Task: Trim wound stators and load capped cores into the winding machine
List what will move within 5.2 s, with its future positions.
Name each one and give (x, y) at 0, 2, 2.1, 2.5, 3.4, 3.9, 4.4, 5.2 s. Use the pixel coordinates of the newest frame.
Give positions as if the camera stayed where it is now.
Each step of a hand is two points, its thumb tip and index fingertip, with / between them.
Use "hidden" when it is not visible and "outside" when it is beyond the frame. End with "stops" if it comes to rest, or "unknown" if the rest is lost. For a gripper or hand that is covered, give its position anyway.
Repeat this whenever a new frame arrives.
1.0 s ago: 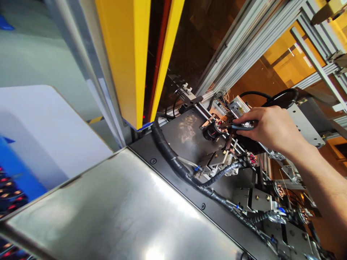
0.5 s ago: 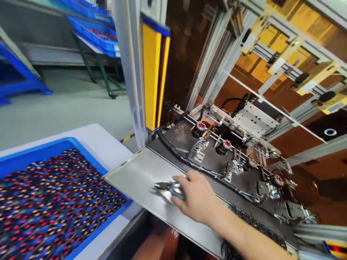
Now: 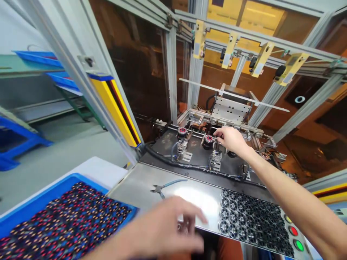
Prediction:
red-wound stator: (209, 139) (200, 190) (199, 190) (195, 189) stops
red-wound stator: (182, 131) (182, 129) (183, 129) (184, 130) (181, 123) (186, 187) stops
left hand: (200, 209)/(202, 199) (189, 131)/(187, 127) (186, 133)/(187, 128) (182, 132)/(184, 132) (182, 124)/(182, 125) (185, 194)/(185, 194) (237, 155)/(234, 149) (230, 151)/(228, 147)
right hand: (214, 141)/(213, 139) (202, 194)/(202, 195) (200, 194)/(200, 195) (209, 199)/(205, 196) (259, 235)/(250, 228) (267, 161)/(267, 157) (258, 159)/(259, 156) (257, 160)/(258, 156)

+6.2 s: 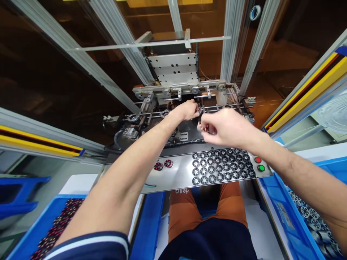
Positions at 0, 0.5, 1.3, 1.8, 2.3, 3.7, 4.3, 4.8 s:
copper-wound stator: (203, 127) (174, 172) stops
copper-wound stator: (185, 120) (161, 140) (156, 177) stops
right hand: (205, 132)/(205, 130) (175, 176)/(175, 175) (253, 186)/(247, 180) (249, 185)/(242, 177) (248, 187)/(242, 177) (215, 188)/(209, 179) (207, 192)/(200, 183) (206, 196)/(197, 190)

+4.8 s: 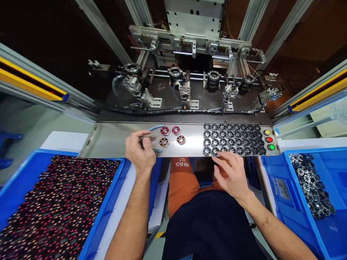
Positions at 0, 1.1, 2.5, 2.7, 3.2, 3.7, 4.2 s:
black-capped steel core: hidden (223, 152) (229, 124) (222, 126) (210, 159) (225, 180) (241, 130)
black-capped steel core: hidden (203, 151) (202, 143) (200, 141) (186, 165) (195, 187) (192, 152)
left hand: (146, 137)/(151, 134) (206, 149)/(203, 149) (203, 145)/(201, 141) (200, 143)/(197, 136) (208, 169)/(207, 152) (220, 183)/(218, 173) (204, 146)/(206, 143)
right hand: (218, 165)/(211, 159) (217, 150)/(220, 148) (225, 121)/(222, 119) (213, 132)/(222, 122) (206, 173)/(208, 153) (222, 197)/(221, 172) (236, 136)/(240, 128)

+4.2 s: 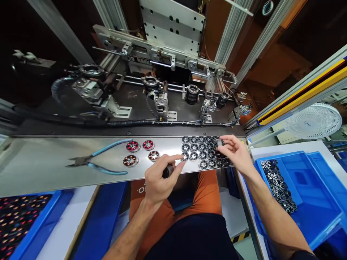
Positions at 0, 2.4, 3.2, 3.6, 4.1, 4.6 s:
black-capped steel core: (220, 143) hidden (217, 132) (229, 86) (227, 92) (225, 95)
left hand: (182, 162)/(184, 159) (181, 160)/(185, 160) (179, 161)/(181, 161) (178, 163)/(181, 163) (176, 163)/(179, 161) (174, 163)/(178, 159)

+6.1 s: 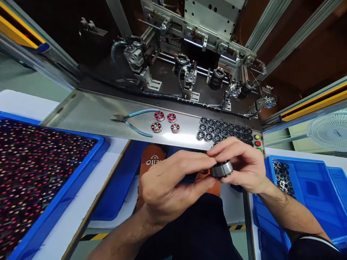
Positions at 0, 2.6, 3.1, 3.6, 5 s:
black-capped steel core: (222, 169) (219, 74) stops
right hand: (217, 189)/(216, 163) (260, 93)/(248, 84) (260, 97)/(247, 89) (250, 100)/(246, 99) (204, 164)/(213, 143)

